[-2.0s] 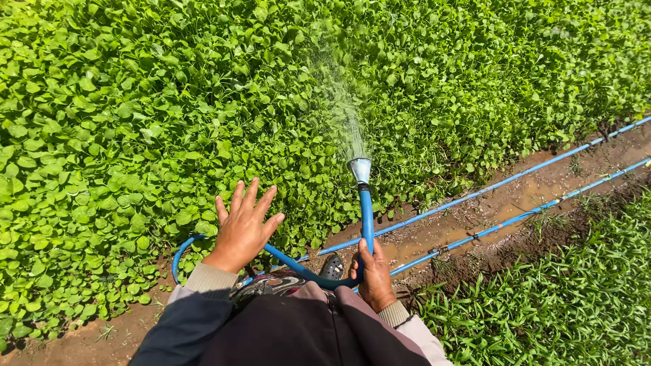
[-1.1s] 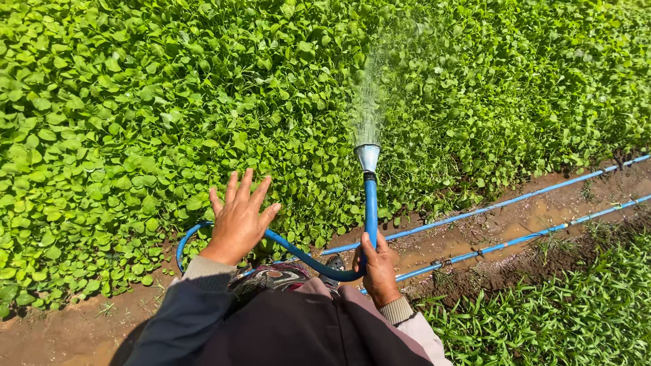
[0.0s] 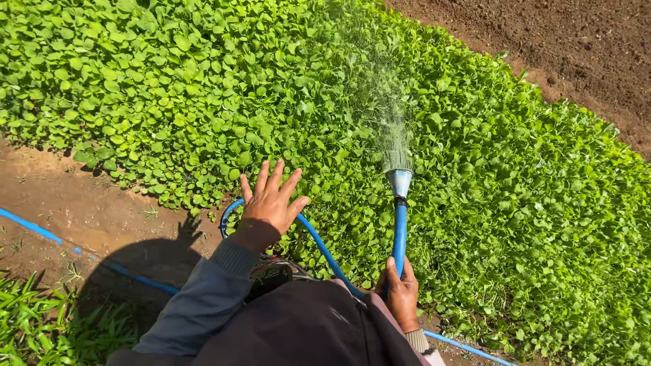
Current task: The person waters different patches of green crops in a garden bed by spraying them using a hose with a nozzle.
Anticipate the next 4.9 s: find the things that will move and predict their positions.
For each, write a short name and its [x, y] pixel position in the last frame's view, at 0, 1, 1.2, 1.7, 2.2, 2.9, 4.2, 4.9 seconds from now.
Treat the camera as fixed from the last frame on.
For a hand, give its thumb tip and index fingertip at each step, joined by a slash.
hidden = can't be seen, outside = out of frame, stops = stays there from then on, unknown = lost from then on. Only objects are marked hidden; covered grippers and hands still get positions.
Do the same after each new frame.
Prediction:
blue hose with metal spray nozzle: [401, 226] [398, 227] [402, 225] [416, 231] [428, 244] [431, 252] [400, 236] [440, 254]
left hand: [305, 199]/[299, 170] [311, 199]/[305, 169] [312, 199]/[306, 170] [314, 203]/[308, 173] [319, 209]/[314, 178] [327, 215]/[322, 184] [321, 209]/[316, 179] [321, 212]/[317, 182]
right hand: [388, 260]/[387, 257] [386, 262]/[384, 264] [389, 260]/[386, 264] [402, 263]/[398, 270] [410, 273]/[406, 277] [413, 281]/[408, 284] [389, 271]/[386, 273] [417, 278]/[412, 283]

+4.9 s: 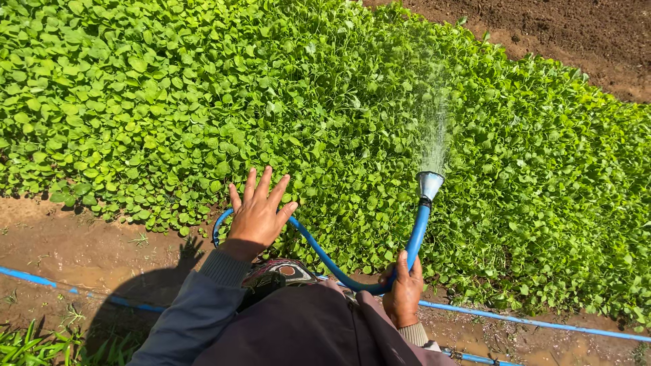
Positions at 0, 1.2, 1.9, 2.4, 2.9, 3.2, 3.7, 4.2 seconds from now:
blue hose with metal spray nozzle: [420, 225] [414, 188] [413, 182] [253, 148] [217, 133] [213, 118] [194, 109] [64, 156]
left hand: [295, 205]/[286, 176] [348, 265]/[341, 222] [283, 203]/[287, 197] [138, 220]/[127, 213] [99, 204]/[100, 200] [96, 190]/[98, 181] [62, 172]/[78, 171] outside
right hand: [402, 252]/[399, 258] [417, 207]/[399, 204] [410, 181]/[401, 187] [268, 142]/[262, 144] [230, 132]/[228, 134] [232, 126]/[223, 130] [218, 120]/[207, 126] [11, 169]/[11, 171]

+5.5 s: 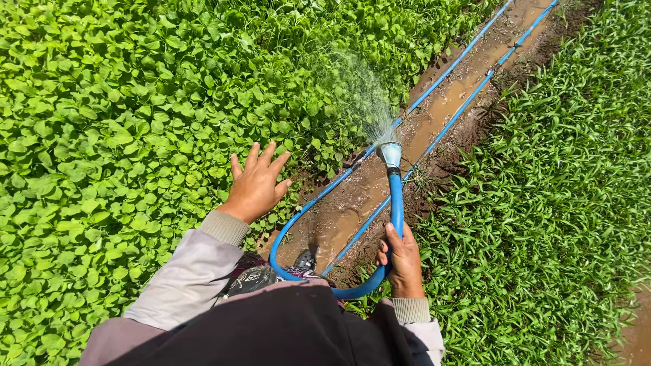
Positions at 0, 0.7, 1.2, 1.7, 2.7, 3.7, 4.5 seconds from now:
blue hose with metal spray nozzle: [397, 193] [344, 208] [323, 206] [298, 210] [222, 248] [136, 198] [135, 148]
left hand: [290, 184]/[286, 153] [250, 177]/[251, 146] [227, 168]/[230, 137] [207, 180]/[205, 147] [121, 226]/[105, 193] [3, 236]/outside outside
right hand: [388, 226]/[386, 225] [339, 234]/[337, 237] [305, 240]/[307, 238] [285, 250]/[288, 245] [225, 295]/[232, 272] [143, 244]/[152, 228] [147, 189]/[153, 193]

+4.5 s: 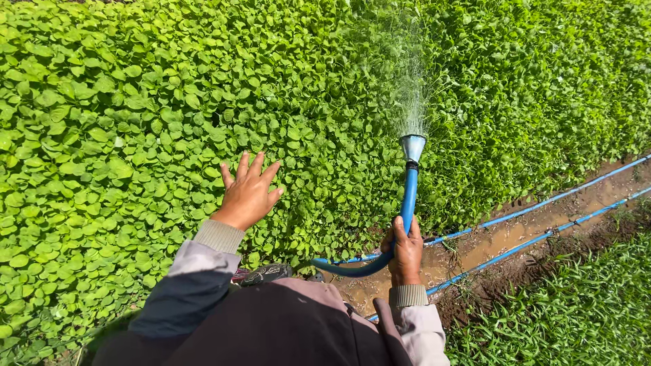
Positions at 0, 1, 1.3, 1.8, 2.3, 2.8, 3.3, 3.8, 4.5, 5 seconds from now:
blue hose with metal spray nozzle: [410, 188] [374, 205] [356, 209] [337, 209] [319, 213] [325, 201] [336, 185] [356, 176] [372, 170] [378, 170]
left hand: [281, 190]/[277, 163] [279, 203]/[271, 175] [270, 203]/[260, 176] [252, 202]/[240, 176] [247, 199]/[237, 173] [246, 200]/[235, 173] [247, 199]/[238, 173] [256, 200]/[246, 174] [285, 188]/[279, 160] [301, 181]/[296, 152]
right hand: [398, 217]/[397, 221] [372, 239]/[370, 227] [359, 245]/[357, 235] [341, 244]/[340, 232] [326, 249]/[328, 230] [328, 239]/[330, 223] [336, 218]/[337, 207] [352, 207]/[354, 198] [369, 199]/[370, 190] [374, 199]/[373, 196]

